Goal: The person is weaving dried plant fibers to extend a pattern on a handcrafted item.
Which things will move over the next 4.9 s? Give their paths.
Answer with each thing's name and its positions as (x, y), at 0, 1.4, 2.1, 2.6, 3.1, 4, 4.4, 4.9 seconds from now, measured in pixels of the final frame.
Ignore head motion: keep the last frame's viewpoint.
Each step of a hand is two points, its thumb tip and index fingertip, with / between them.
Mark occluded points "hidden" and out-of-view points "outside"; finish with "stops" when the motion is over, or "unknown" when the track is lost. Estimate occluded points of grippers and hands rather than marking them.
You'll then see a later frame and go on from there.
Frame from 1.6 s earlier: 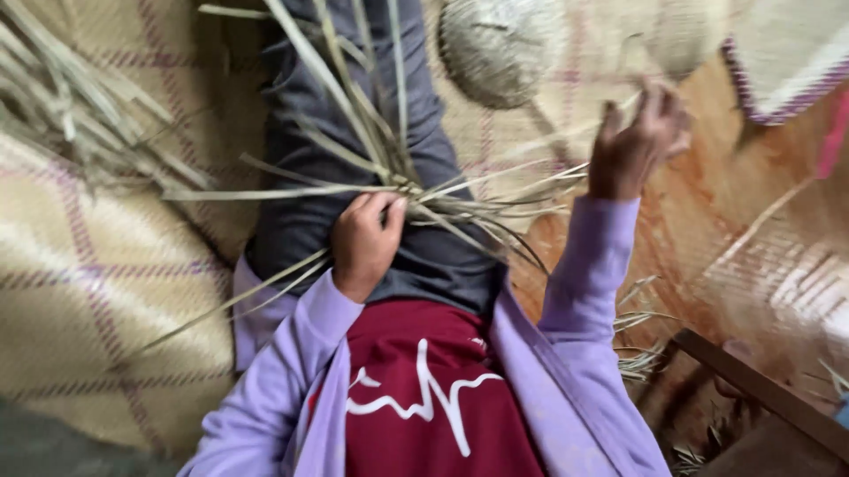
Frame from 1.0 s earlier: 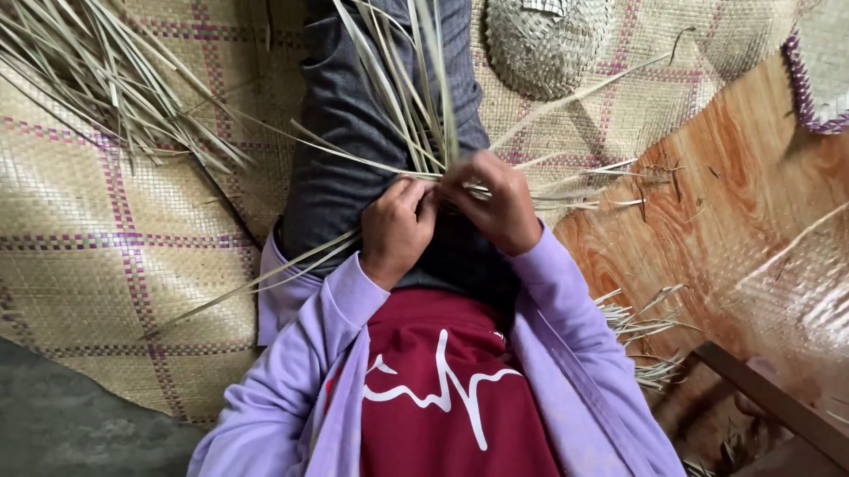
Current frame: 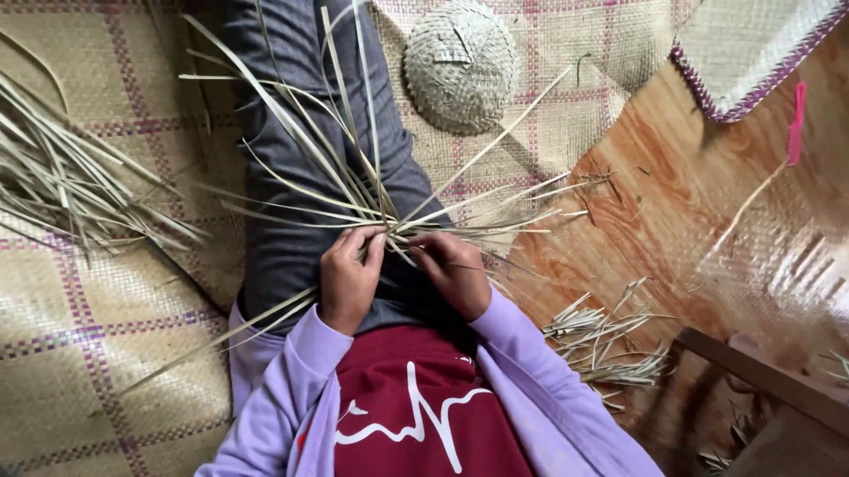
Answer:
left hand: (383, 234)/(386, 231) (401, 233)/(395, 236) (393, 230)/(391, 227) (394, 230)/(388, 235) (390, 230)/(389, 229) (396, 226)/(391, 231) stops
right hand: (413, 254)/(410, 244) (410, 245)/(413, 239) (399, 239)/(403, 233) (395, 236)/(399, 237) (403, 212)/(407, 206) (399, 244)/(409, 245) (486, 188)/(596, 159) (409, 219)/(412, 220)

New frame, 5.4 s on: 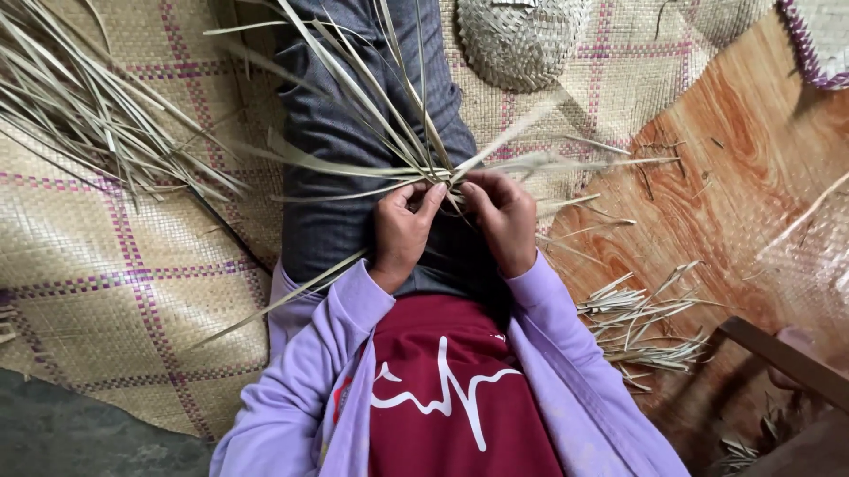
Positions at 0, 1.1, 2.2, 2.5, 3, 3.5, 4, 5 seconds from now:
left hand: (447, 186)/(445, 189) (425, 198)/(426, 189) (433, 198)/(434, 199) (437, 194)/(435, 198) (440, 196)/(435, 200) (445, 196)/(442, 199) (445, 195)/(444, 198) (447, 196)/(445, 192)
right hand: (464, 188)/(464, 177) (454, 197)/(435, 185) (439, 212)/(436, 206) (446, 224)/(442, 220) (458, 203)/(464, 200) (452, 205)/(467, 211) (461, 198)/(455, 194) (457, 187)/(467, 182)

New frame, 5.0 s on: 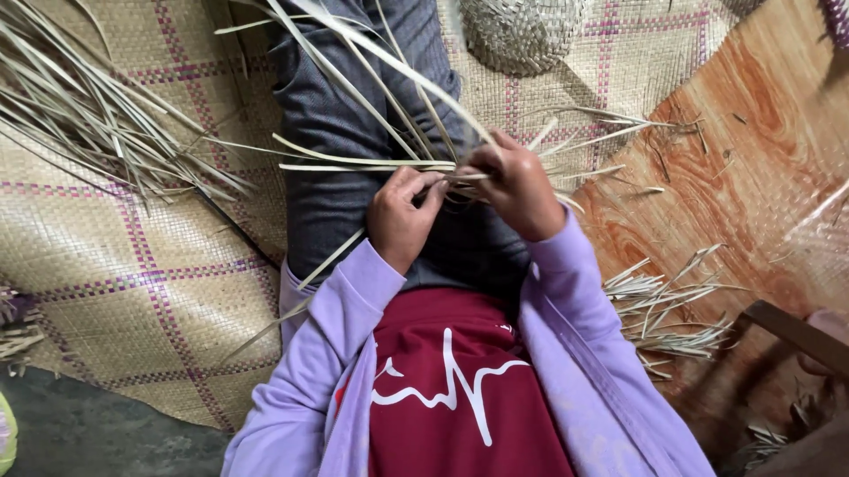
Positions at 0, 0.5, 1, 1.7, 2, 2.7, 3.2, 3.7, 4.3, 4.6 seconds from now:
left hand: (446, 186)/(444, 183) (443, 186)/(438, 186) (448, 192)/(442, 196) (416, 182)/(416, 181) (452, 208)/(428, 217) (358, 12)/outside (440, 174)/(430, 181) (439, 175)/(437, 178) (442, 183)/(440, 176) (446, 169)/(443, 177)
right hand: (456, 176)/(465, 171) (526, 215)/(531, 209) (488, 157)/(479, 151) (443, 203)/(458, 167) (437, 204)/(453, 175) (440, 191)/(471, 182) (478, 195)/(482, 174) (491, 203)/(491, 167) (423, 197)/(435, 193) (371, 353)/(362, 350)

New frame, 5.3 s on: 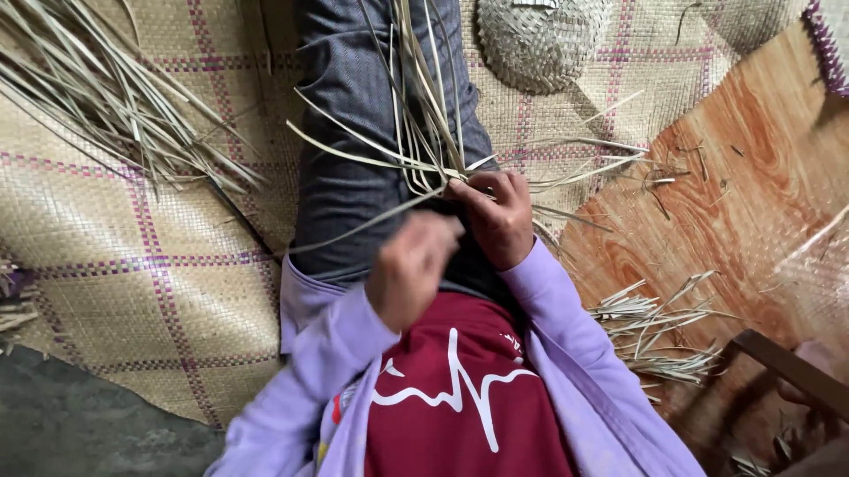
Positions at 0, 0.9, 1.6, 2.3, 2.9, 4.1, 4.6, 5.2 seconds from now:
left hand: (454, 238)/(456, 247) (441, 194)/(446, 193) (449, 191)/(450, 191) (447, 194)/(449, 195) (445, 192)/(449, 196) (450, 188)/(445, 191) (442, 184)/(437, 192) (441, 198)/(440, 182)
right hand: (462, 191)/(448, 185) (447, 174)/(453, 168) (464, 201)/(475, 204) (458, 209)/(470, 211) (553, 196)/(513, 156) (508, 231)/(505, 223) (555, 247)/(555, 243) (483, 205)/(482, 198)

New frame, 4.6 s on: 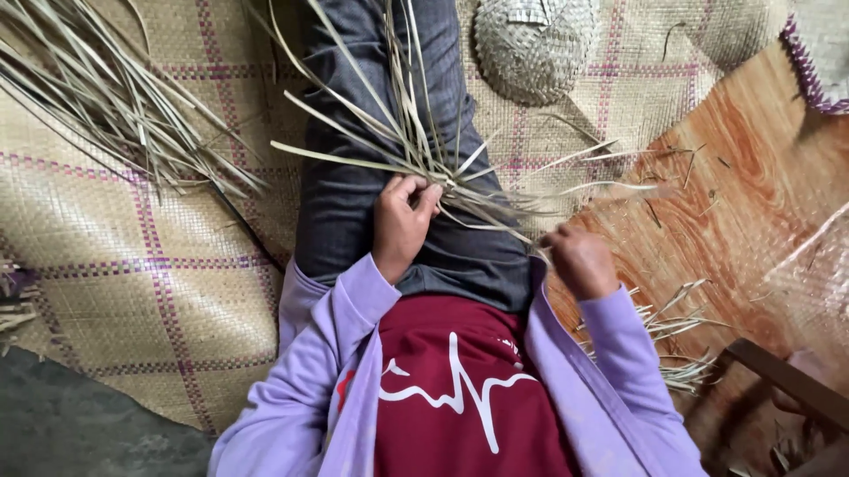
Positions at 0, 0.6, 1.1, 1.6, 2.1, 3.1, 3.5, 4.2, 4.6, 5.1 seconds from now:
small woven fiber piece with long loose strands: (443, 184) (443, 180) (447, 182) (438, 165) (430, 173) (435, 199) (427, 198) stops
single dried fiber strip: hidden hidden hidden hidden outside outside outside (461, 154) (434, 140) (405, 218)
left hand: (439, 189)/(435, 196) (438, 202)/(437, 186) (420, 184)/(423, 181) (458, 127)/(408, 88) (420, 68)/(419, 18) (284, 87)/(278, 77) (276, 59)/(277, 64) (365, 185)/(372, 195) (306, 182)/(304, 178) (368, 222)/(372, 230)
right hand: (550, 255)/(550, 251) (479, 207)/(478, 200) (439, 212)/(459, 151) (424, 199)/(442, 170) (427, 202)/(429, 157) (436, 228)/(451, 164) (442, 197)/(434, 161) (544, 119)/(552, 122) (605, 115)/(610, 115) (457, 209)/(445, 220)

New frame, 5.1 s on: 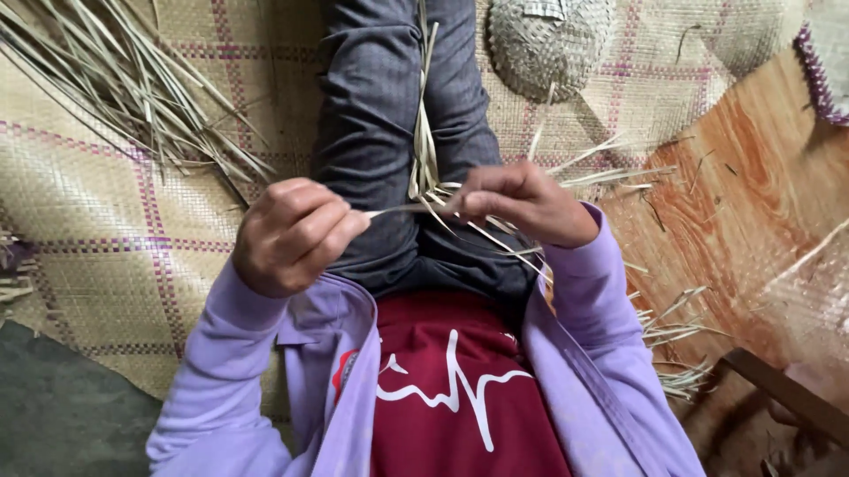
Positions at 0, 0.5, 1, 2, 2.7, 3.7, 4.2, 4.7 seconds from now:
small woven fiber piece with long loose strands: (427, 195) (427, 195) (430, 190) (436, 193) (444, 191) (443, 185) (440, 182) (449, 186)
single dried fiber strip: (411, 208) (380, 192) (396, 192) (349, 192) (358, 180) (348, 183) (350, 195) (347, 194)
left hand: (370, 211)/(374, 219) (228, 205)/(229, 207) (390, 187)/(392, 176) (423, 195)/(422, 189) (432, 189)/(434, 191) (434, 188)/(439, 182) stops
right hand: (464, 201)/(450, 213) (473, 187)/(476, 185) (464, 189)/(468, 187) (470, 185)/(473, 184) (622, 151)/(627, 158) (453, 183)/(460, 177) (439, 175)/(450, 173) (452, 215)/(449, 215)

